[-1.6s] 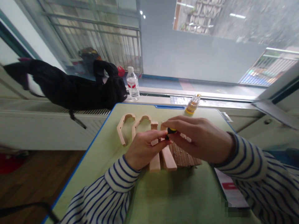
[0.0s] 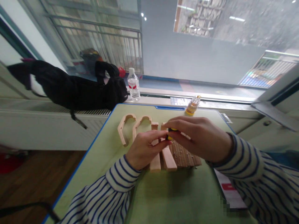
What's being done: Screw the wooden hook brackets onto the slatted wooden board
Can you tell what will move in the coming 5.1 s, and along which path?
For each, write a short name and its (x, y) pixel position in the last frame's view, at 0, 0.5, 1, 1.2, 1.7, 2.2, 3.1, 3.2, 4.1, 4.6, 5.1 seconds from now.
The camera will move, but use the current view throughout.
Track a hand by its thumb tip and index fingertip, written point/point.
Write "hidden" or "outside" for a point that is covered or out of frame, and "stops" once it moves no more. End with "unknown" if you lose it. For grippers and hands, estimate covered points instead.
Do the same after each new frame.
right hand: (173, 134)/(165, 129) (171, 134)/(166, 128) (170, 134)/(165, 127) (171, 135)/(164, 127) (171, 134)/(166, 127) (170, 133)/(167, 127) (170, 135)/(165, 128) (170, 135)/(165, 127) (169, 136)/(163, 129) (169, 135)/(164, 128) (167, 135)/(162, 123)

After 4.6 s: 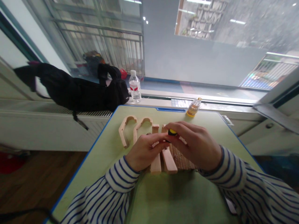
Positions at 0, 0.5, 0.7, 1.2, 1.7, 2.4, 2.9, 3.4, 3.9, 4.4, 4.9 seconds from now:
right hand: (169, 138)/(164, 131) (167, 137)/(162, 125) (169, 137)/(161, 131) (169, 135)/(164, 131) (168, 134)/(164, 130) (168, 136)/(163, 130) (168, 138)/(164, 131) (167, 138)/(161, 127) (167, 136)/(164, 131) (167, 135)/(165, 129) (168, 137)/(161, 130)

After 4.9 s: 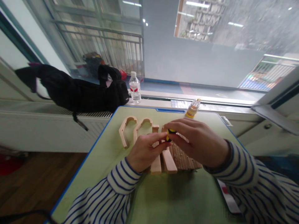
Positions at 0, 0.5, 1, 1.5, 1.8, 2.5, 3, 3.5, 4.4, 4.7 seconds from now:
right hand: (171, 137)/(163, 131) (171, 136)/(167, 130) (169, 137)/(165, 132) (170, 138)/(166, 132) (170, 137)/(169, 133) (170, 139)/(163, 128) (170, 137)/(166, 131) stops

